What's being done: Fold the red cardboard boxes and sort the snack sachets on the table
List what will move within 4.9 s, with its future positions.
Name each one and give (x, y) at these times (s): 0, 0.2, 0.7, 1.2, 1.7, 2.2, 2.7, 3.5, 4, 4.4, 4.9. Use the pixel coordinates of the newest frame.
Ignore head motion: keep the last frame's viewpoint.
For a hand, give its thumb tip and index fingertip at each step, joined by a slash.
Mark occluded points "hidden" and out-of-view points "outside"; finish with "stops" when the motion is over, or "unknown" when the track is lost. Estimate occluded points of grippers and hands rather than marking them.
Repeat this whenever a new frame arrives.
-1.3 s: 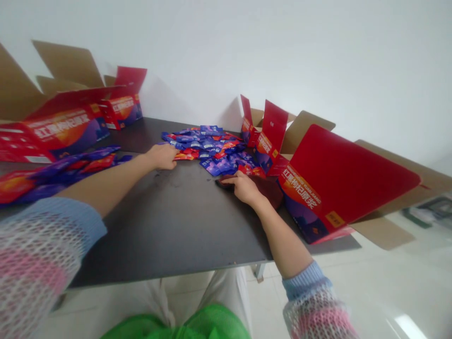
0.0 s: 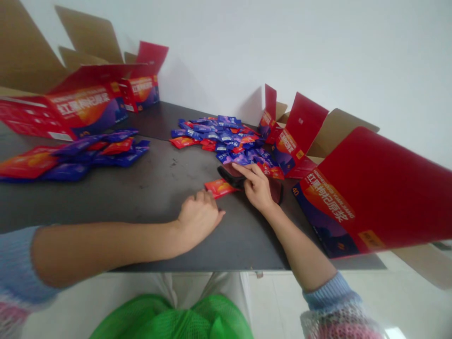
red snack sachet: (220, 188) (213, 194) (215, 186) (226, 183) (223, 193) (227, 183) hidden hidden (222, 191) (228, 183) (226, 190)
brown cloth with black trim: (253, 184) (248, 189) (263, 187) (276, 192) (262, 187) (278, 190) (261, 186) (256, 187) (263, 184) (275, 185) (257, 183)
left hand: (223, 208)/(210, 199) (217, 210)/(210, 208) (210, 207)/(212, 206) (210, 199)/(220, 184) (214, 197)/(216, 194) (212, 196)/(217, 188) (213, 196)/(215, 192) (214, 198)/(215, 197) (214, 196)/(217, 191) (213, 196)/(218, 187) (213, 197)/(214, 197)
right hand: (249, 179)/(233, 164) (239, 187)/(224, 169) (239, 186)/(227, 181) (254, 181)/(241, 175) (228, 187)/(222, 177) (251, 179)/(243, 171) (226, 193)/(219, 181) (230, 183)/(223, 171) (229, 187)/(229, 171) (251, 172)/(253, 167) (235, 187)/(228, 181)

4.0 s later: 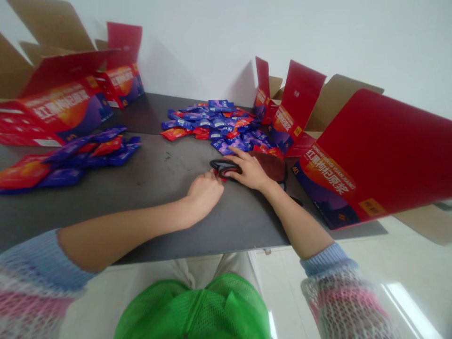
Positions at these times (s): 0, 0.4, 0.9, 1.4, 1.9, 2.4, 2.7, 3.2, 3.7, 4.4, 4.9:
red snack sachet: (220, 179) (226, 170) (225, 177) (226, 170) (226, 171) (225, 172) (227, 171) (225, 178) (224, 170) (230, 169) (234, 167)
brown cloth with black trim: (261, 167) (273, 166) (255, 166) (278, 163) (248, 162) (267, 160) (275, 163) (260, 164) (275, 166) (254, 155) (253, 150)
left hand: (212, 184)/(215, 179) (212, 184)/(216, 175) (212, 185)/(213, 186) (212, 184)/(216, 176) (213, 186)/(214, 187) (212, 184)/(214, 183) (213, 185)/(214, 186) (213, 186)/(214, 186) (208, 184)/(211, 184) (224, 180)/(225, 166) (241, 188)/(224, 177)
right hand: (227, 173)/(225, 158) (248, 156)/(249, 151) (232, 173)/(225, 168) (250, 161)/(244, 155) (229, 166)/(217, 164) (239, 157)/(230, 155) (247, 158)/(242, 153) (232, 166)/(222, 161) (248, 167)/(236, 170) (259, 153)/(245, 144) (260, 154)/(248, 141)

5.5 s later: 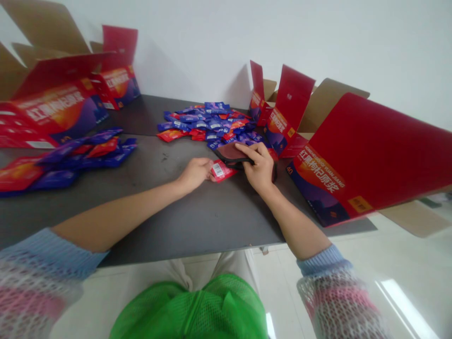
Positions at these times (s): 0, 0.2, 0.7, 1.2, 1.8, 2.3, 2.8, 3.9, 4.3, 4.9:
red snack sachet: (222, 171) (219, 179) (223, 175) (211, 179) (206, 180) (218, 177) (210, 185) (211, 179) (211, 177) (210, 181)
brown cloth with black trim: (240, 155) (252, 168) (268, 169) (256, 169) (248, 170) (270, 168) (247, 172) (232, 172) (249, 162) (232, 169)
left hand: (214, 163)/(217, 172) (218, 170)/(222, 171) (218, 171)/(221, 176) (215, 172)/(218, 171) (210, 174)/(219, 171) (211, 175)/(219, 170) stops
right hand: (246, 157)/(235, 144) (223, 171)/(215, 159) (235, 165)/(227, 163) (228, 169)/(217, 168) (228, 177)/(213, 183) (250, 163)/(236, 163) (223, 183)/(210, 171) (229, 175)/(207, 172) (237, 169)/(221, 169) (236, 166)/(216, 160)

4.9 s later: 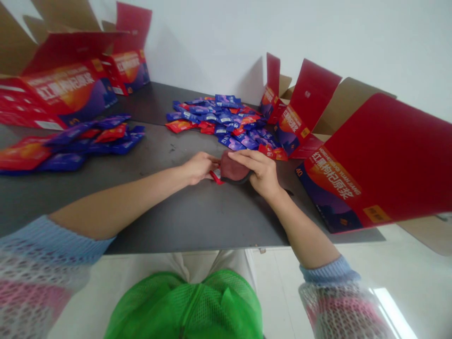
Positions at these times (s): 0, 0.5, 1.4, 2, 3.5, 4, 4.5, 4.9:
brown cloth with black trim: (242, 166) (256, 162) (243, 170) (251, 157) (236, 167) (256, 159) (248, 160) (243, 166)
left hand: (221, 169)/(226, 166) (225, 169)/(230, 167) (220, 168)/(224, 167) (219, 167)/(226, 163) (225, 166)/(226, 163) (217, 169)/(222, 158) (220, 167)/(223, 158) (222, 168)/(227, 159)
right hand: (246, 163)/(226, 155) (239, 170)/(230, 166) (230, 172)/(216, 162) (252, 151)/(244, 148) (230, 175)/(224, 153) (239, 164)/(230, 167) (253, 158)/(240, 148) (242, 170)/(224, 166)

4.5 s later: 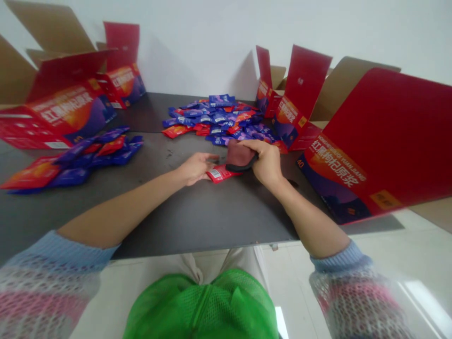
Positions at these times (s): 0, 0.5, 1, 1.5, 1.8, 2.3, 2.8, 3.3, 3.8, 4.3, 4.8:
red snack sachet: (221, 173) (213, 174) (224, 172) (216, 173) (212, 173) (225, 172) (213, 173) (218, 172) (225, 175) (223, 183) (226, 168)
brown cloth with black trim: (246, 156) (241, 164) (260, 151) (248, 159) (236, 169) (258, 159) (235, 168) (261, 160) (244, 157) (246, 165) (256, 152)
left hand: (218, 167)/(222, 157) (221, 168)/(226, 158) (219, 169)/(224, 154) (219, 169)/(214, 144) (217, 168)/(228, 158) (223, 169)/(229, 164) (218, 168)/(228, 164) (220, 168)/(227, 164) (224, 170)/(228, 165) (223, 168)/(227, 165) (220, 169)/(220, 158)
right hand: (250, 154)/(236, 145) (241, 168)/(222, 165) (249, 163)/(238, 163) (236, 170)/(223, 161) (235, 177)/(214, 178) (261, 167)/(241, 171) (241, 165)/(225, 161) (246, 166)/(236, 160) (248, 157)/(235, 147) (235, 166)/(227, 159) (257, 148)/(253, 144)

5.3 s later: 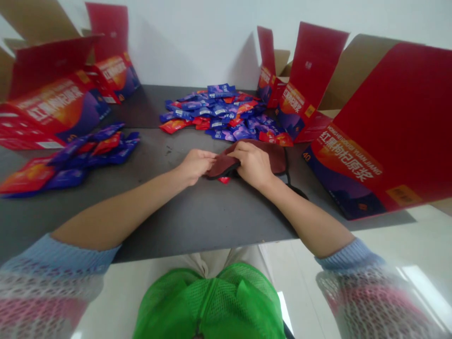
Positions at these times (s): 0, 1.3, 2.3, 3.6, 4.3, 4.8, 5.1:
red snack sachet: (224, 179) (223, 181) (229, 169) (228, 167) (221, 174) (229, 167) (225, 170)
brown cloth with black trim: (251, 158) (255, 160) (288, 157) (284, 160) (267, 166) (295, 162) (282, 165)
left hand: (223, 167)/(225, 160) (223, 168)/(227, 163) (224, 169)/(225, 162) (221, 168)/(222, 157) (222, 169)/(227, 161) (221, 167)/(218, 150) (219, 166)/(219, 149)
right hand: (238, 161)/(226, 160) (233, 174)/(219, 158) (258, 148)/(254, 144) (250, 165)/(248, 167) (225, 166)/(222, 161) (249, 144)/(247, 141) (231, 159)/(228, 155)

